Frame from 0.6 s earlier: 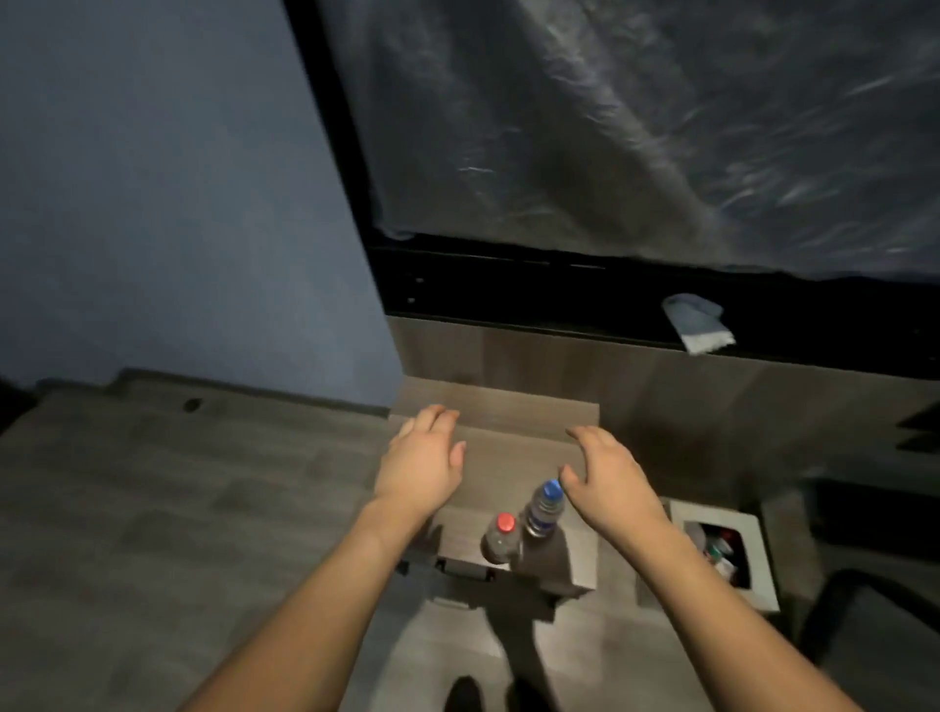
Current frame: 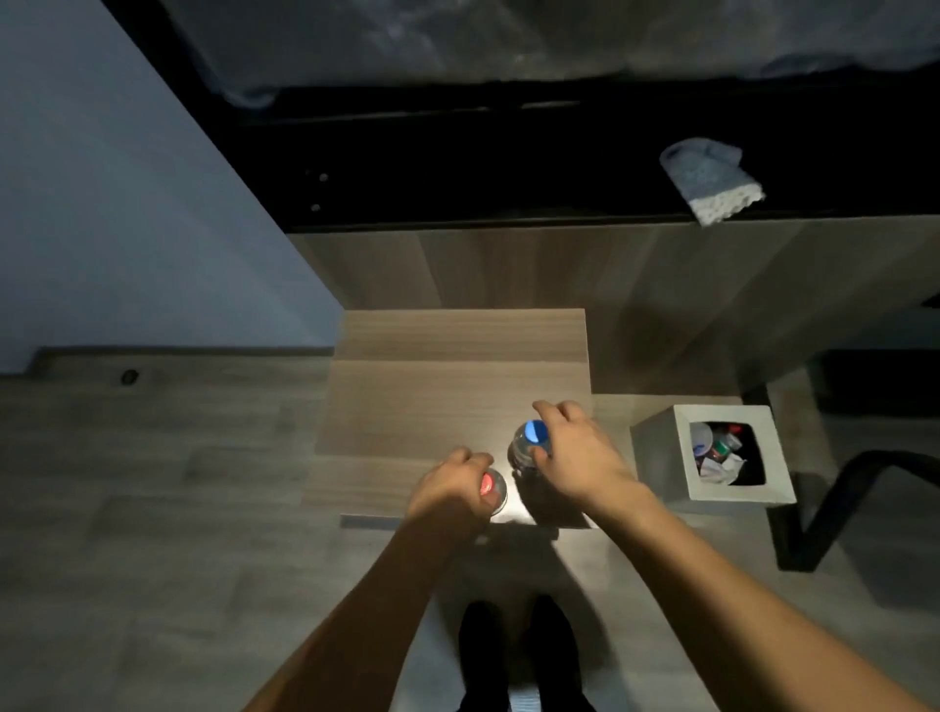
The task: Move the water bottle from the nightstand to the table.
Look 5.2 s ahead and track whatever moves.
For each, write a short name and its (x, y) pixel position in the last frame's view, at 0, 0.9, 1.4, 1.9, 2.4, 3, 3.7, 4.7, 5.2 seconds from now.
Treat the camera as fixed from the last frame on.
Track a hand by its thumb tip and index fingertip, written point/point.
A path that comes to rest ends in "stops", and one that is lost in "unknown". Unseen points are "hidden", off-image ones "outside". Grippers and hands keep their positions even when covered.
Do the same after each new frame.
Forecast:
red-capped water bottle: (492, 490) (560, 573) hidden hidden hidden hidden hidden hidden outside
blue-capped water bottle: (527, 446) (703, 525) hidden hidden hidden hidden hidden hidden outside
left hand: (498, 485)/(491, 467) (532, 474)/(578, 383) outside unknown
right hand: (532, 443)/(535, 403) (738, 483)/(752, 429) unknown

